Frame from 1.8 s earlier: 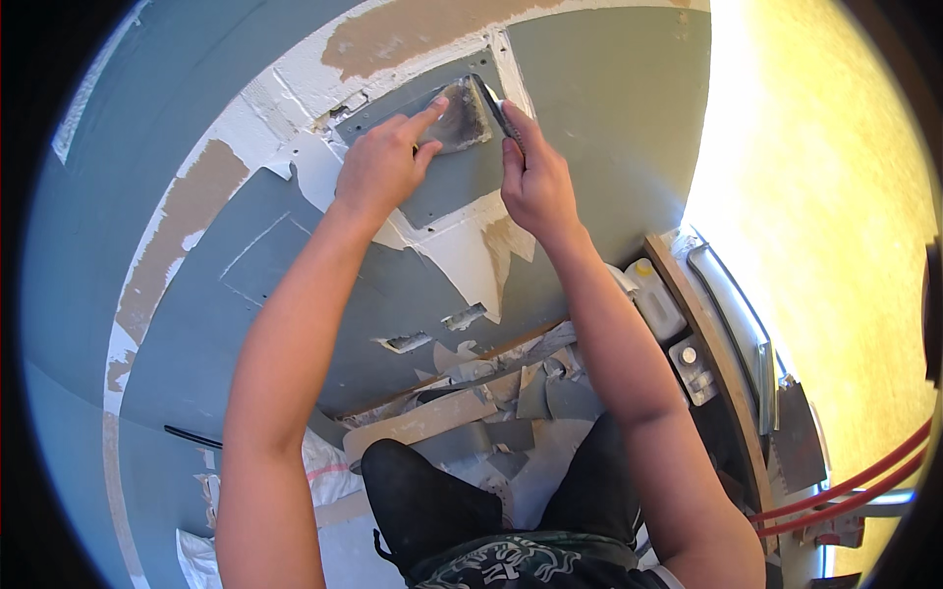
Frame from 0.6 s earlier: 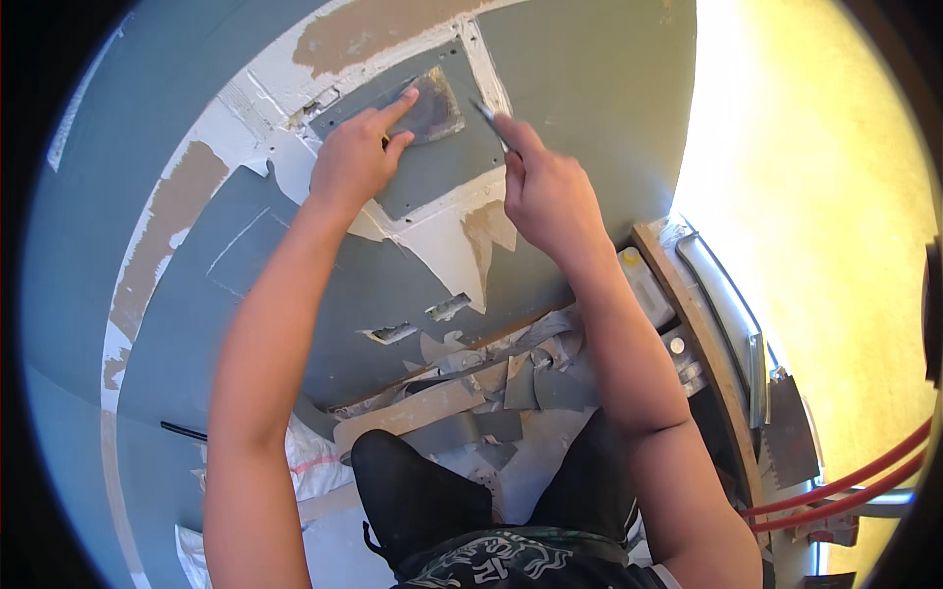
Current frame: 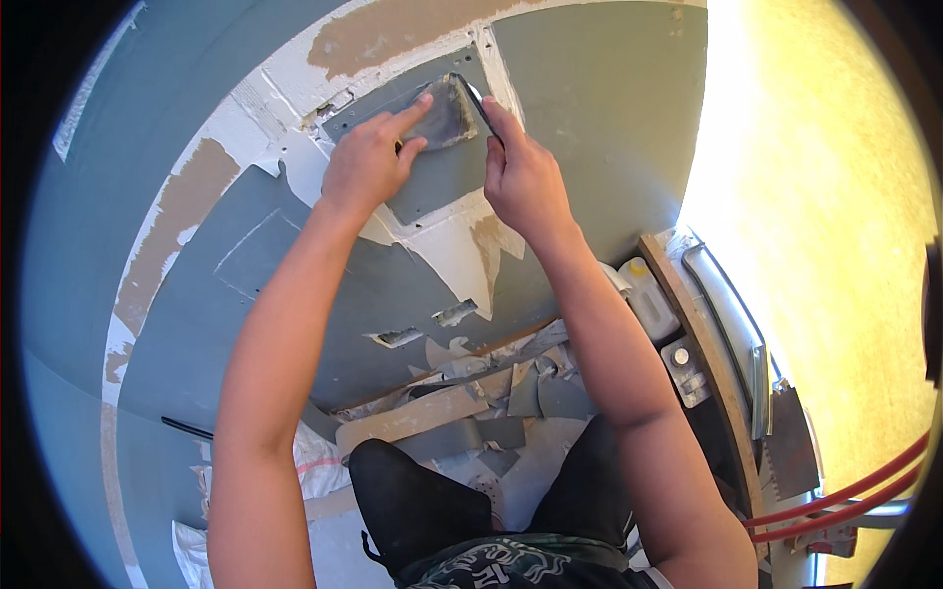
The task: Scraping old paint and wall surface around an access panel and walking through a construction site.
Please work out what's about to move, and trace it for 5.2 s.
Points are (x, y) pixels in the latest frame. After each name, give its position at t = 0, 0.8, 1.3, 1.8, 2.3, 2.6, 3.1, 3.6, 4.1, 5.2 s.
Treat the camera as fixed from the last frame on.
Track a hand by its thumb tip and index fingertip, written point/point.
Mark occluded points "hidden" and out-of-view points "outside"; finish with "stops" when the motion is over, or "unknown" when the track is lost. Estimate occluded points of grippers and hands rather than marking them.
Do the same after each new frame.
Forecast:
metal putty knife with yellow-black handle: (439, 118) (463, 178) (485, 339) (462, 275) (461, 221) stops
silver and black utility knife: (479, 105) (597, 293) (564, 366) (548, 377) (548, 374) (522, 374) (555, 362) (557, 361) (561, 362) (460, 219)
left hand: (422, 138)/(432, 97) (449, 210)/(447, 162) (485, 359)/(472, 355) (464, 281)/(472, 291) (458, 223)/(473, 237) (463, 218)/(474, 231) (458, 219)/(468, 227) (466, 214)/(480, 226) stops
right hand: (493, 144)/(490, 102) (588, 325)/(608, 288) (563, 380)/(570, 381) (551, 389)/(553, 391) (546, 384)/(547, 384) (525, 380)/(530, 377) (559, 374)/(560, 377) (559, 373)/(560, 376) (559, 372)/(561, 374) (467, 231)/(484, 217)

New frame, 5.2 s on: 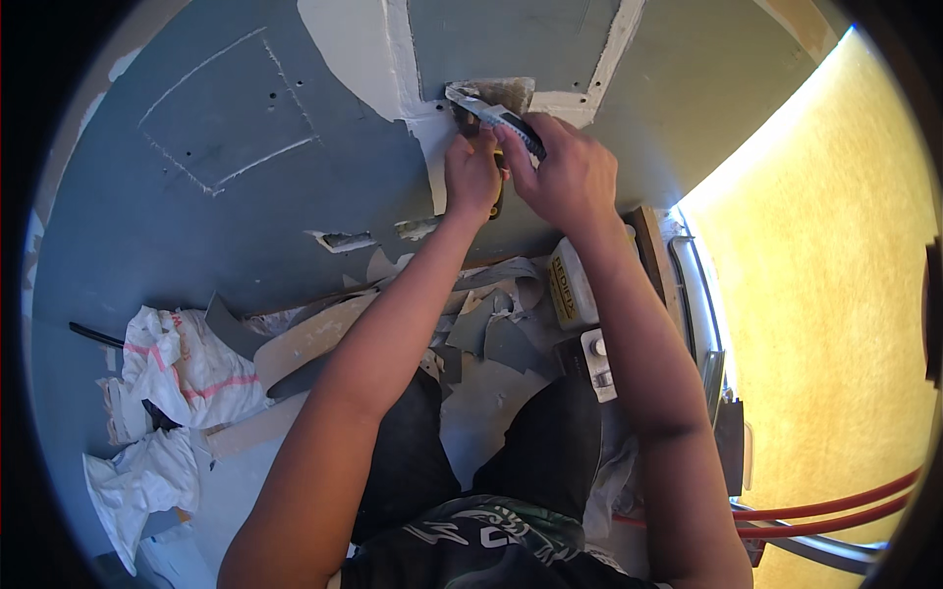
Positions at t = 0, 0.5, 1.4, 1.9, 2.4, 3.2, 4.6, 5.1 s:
metal putty knife with yellow-black handle: (483, 118) (479, 120) (489, 114) (488, 117) (478, 118) (544, 116) (506, 112) (510, 112)
silver and black utility knife: (498, 116) (499, 106) (631, 116) (509, 107) (503, 99) (589, 325) (573, 344) (600, 184)
left hand: (485, 117)/(496, 135) (487, 115)/(498, 129) (489, 113)/(496, 131) (488, 113)/(496, 130) (488, 113)/(494, 132) (542, 118)/(542, 139) (509, 111)/(513, 124) (507, 110)/(515, 125)
right hand: (506, 134)/(527, 126) (501, 118)/(535, 118) (629, 127)/(654, 134) (518, 119)/(551, 123) (507, 110)/(540, 112) (593, 332)/(598, 329) (575, 354)/(582, 352) (601, 201)/(611, 197)

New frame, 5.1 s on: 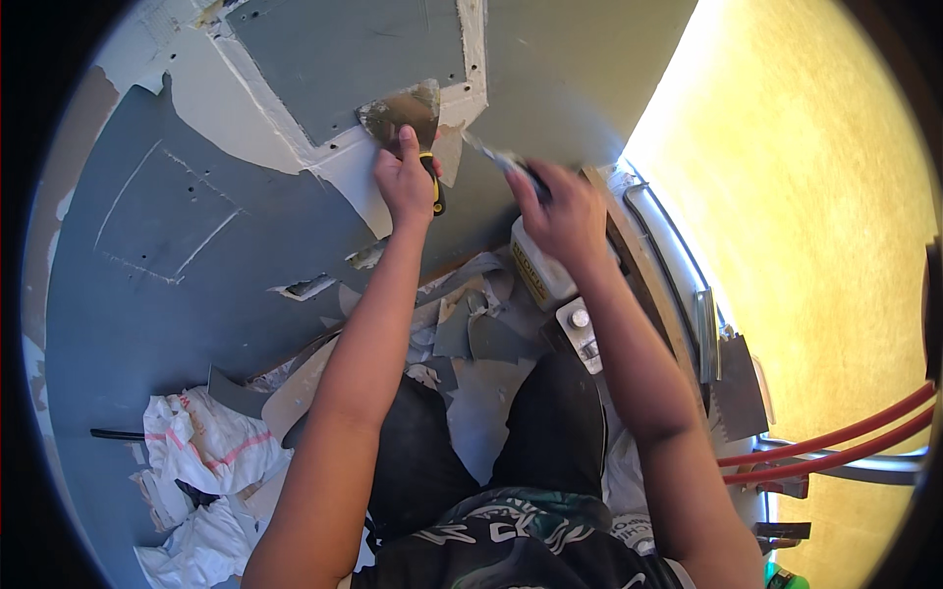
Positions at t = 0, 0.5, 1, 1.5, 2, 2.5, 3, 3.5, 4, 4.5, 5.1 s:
metal putty knife with yellow-black handle: (407, 124) (406, 125) (406, 125) (405, 125) (405, 122) (409, 122) (401, 126) (365, 86) (373, 60) (378, 56) (378, 54)
silver and black utility knife: (508, 163) (460, 97) (458, 95) (454, 94) (488, 103) (474, 91) (564, 193) (465, 312) (464, 310) stops
left hand: (401, 124)/(418, 134) (405, 124)/(422, 141) (405, 123)/(421, 140) (405, 122)/(419, 136) (407, 123)/(418, 132) (409, 123)/(422, 131) (394, 132)/(412, 146) (360, 97)/(325, 121) (375, 68)/(325, 86) (379, 64)/(324, 82) (378, 62)/(322, 79)
right hand: (511, 179)/(527, 172) (461, 107)/(481, 96) (459, 105)/(487, 97) (464, 102)/(499, 99) (491, 117)/(530, 119) (472, 101)/(505, 99) (565, 215)/(565, 217) (457, 312)/(461, 317) (460, 310)/(466, 318) unknown

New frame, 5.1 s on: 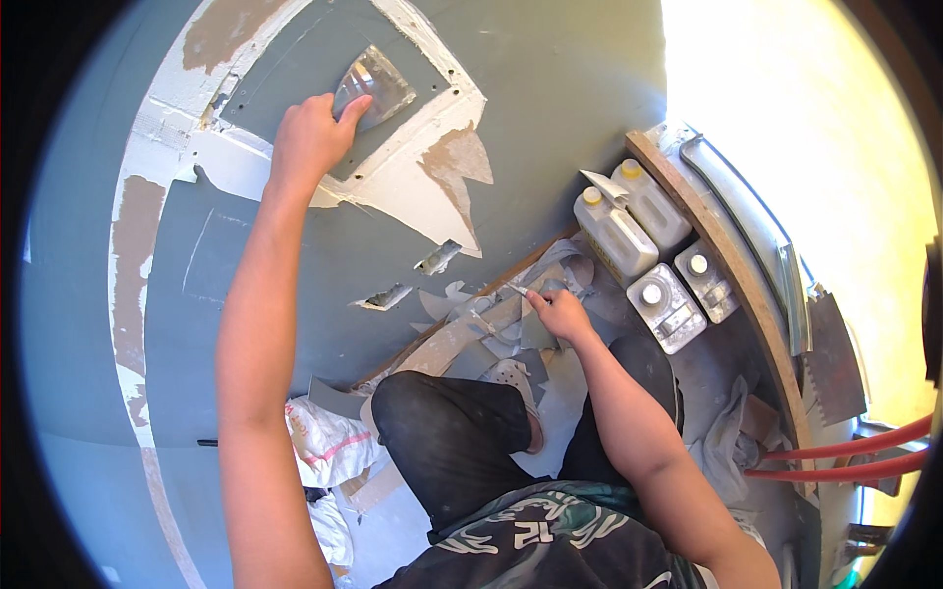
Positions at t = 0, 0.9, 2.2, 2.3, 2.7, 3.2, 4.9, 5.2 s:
metal putty knife with yellow-black handle: (368, 91) (374, 92) (373, 92) (373, 91) (374, 94) (371, 94) (387, 96) (433, 149)
silver and black utility knife: (533, 294) (427, 66) (442, 78) (427, 74) (417, 81) (442, 103) (461, 125) (669, 136)
left hand: (369, 99)/(333, 126) (372, 98)/(339, 124) (372, 97)/(339, 121) (371, 95)/(338, 123) (372, 99)/(343, 118) (369, 99)/(343, 121) (375, 92)/(350, 114) (431, 163)/(416, 182)
right hand: (529, 293)/(542, 306) (440, 87)/(439, 65) (456, 98)/(455, 83) (439, 94)/(440, 77) (426, 101)/(430, 82) (452, 125)/(454, 108) (474, 147)/(473, 124) (650, 172)/(658, 139)

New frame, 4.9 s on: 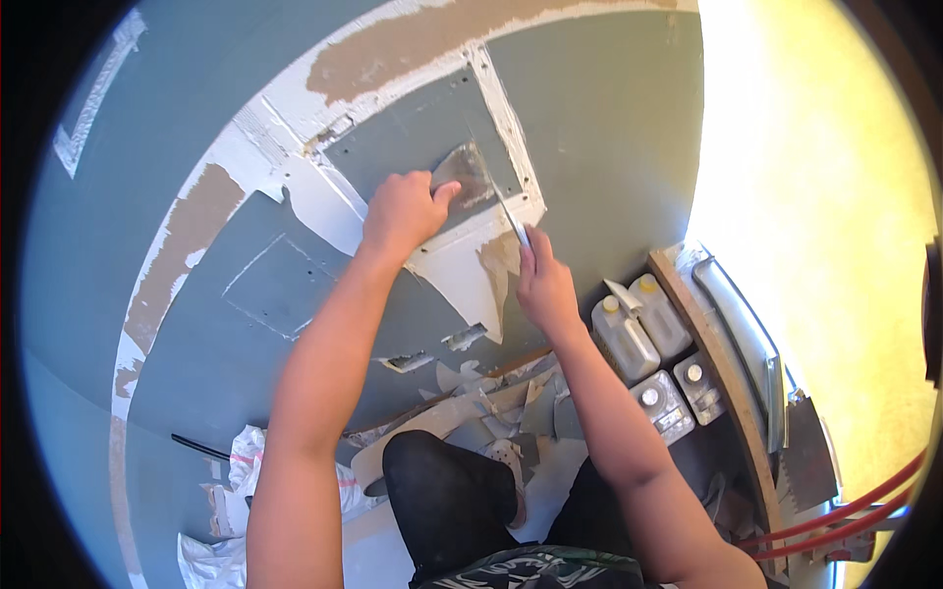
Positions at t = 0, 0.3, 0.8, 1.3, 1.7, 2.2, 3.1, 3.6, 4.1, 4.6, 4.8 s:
metal putty knife with yellow-black handle: (460, 183) (488, 242) (541, 320) (467, 317) (364, 320) (368, 304) (346, 318) (340, 321) (347, 313) (349, 312) (360, 303)
silver and black utility knife: (517, 227) (686, 269) (634, 367) (609, 371) (406, 186) (374, 166) (404, 201) (421, 220) (430, 234) stops
left hand: (452, 177)/(422, 188) (486, 255)/(465, 266) (542, 342)/(518, 317) (471, 326)/(462, 331) (365, 321)/(369, 332) (368, 306)/(369, 314) (345, 320)/(348, 326) (340, 326)/(342, 330) (346, 318)/(347, 324) (351, 314)/(349, 321) (363, 308)/(357, 315)
right hand: (525, 249)/(527, 228) (666, 298)/(676, 269) (632, 385)/(628, 380) (605, 382)/(612, 371) (438, 219)/(411, 181) (407, 208)/(377, 163) (437, 254)/(409, 207) (450, 268)/(424, 225) (459, 283)/(435, 241) (462, 286)/(441, 247) (461, 278)/(438, 241)

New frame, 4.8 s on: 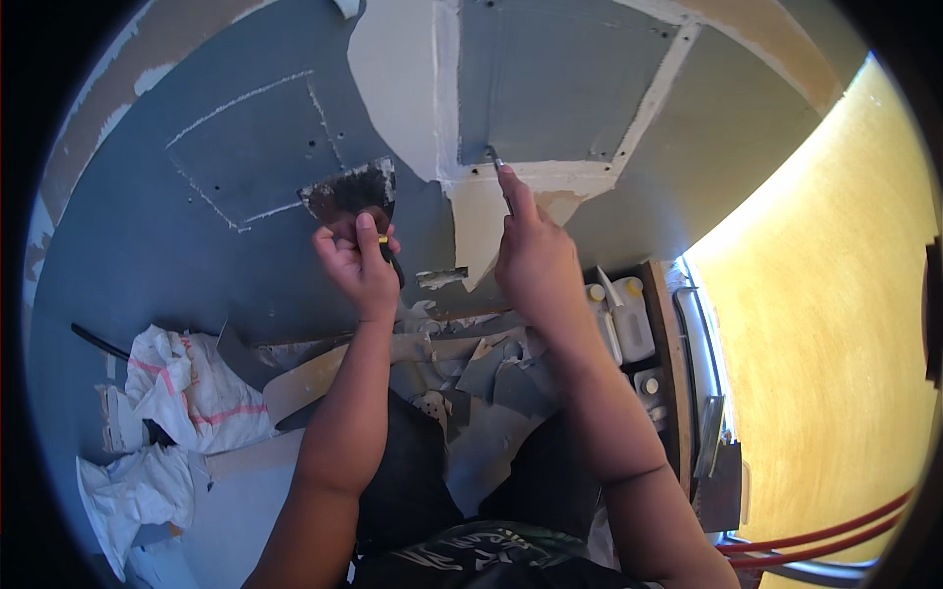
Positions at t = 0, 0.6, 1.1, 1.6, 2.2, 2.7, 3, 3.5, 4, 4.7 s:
metal putty knife with yellow-black handle: (358, 209) (365, 203) (357, 207) (341, 226) (355, 211) (393, 206) (393, 203) (404, 222) (415, 233) (386, 227)
silver and black utility knife: (498, 168) (513, 50) (509, 42) (495, 156) (493, 161) (660, 104) (651, 87) (642, 59) (604, 133) (594, 163)
left hand: (363, 217)/(347, 223) (370, 213)/(354, 218) (361, 215)/(347, 219) (344, 233)/(328, 235) (363, 222)/(346, 228) (396, 216)/(379, 221) (398, 213)/(381, 219) (406, 232)/(384, 228) (421, 242)/(401, 231) (392, 237)/(370, 235)
right hand: (515, 228)/(509, 174) (514, 114)/(524, 39) (519, 131)/(520, 61) (501, 223)/(501, 167) (519, 223)/(508, 165) (654, 138)/(666, 87) (646, 124)/(659, 74) (634, 133)/(644, 78) (598, 202)/(608, 144) (588, 218)/(600, 167)

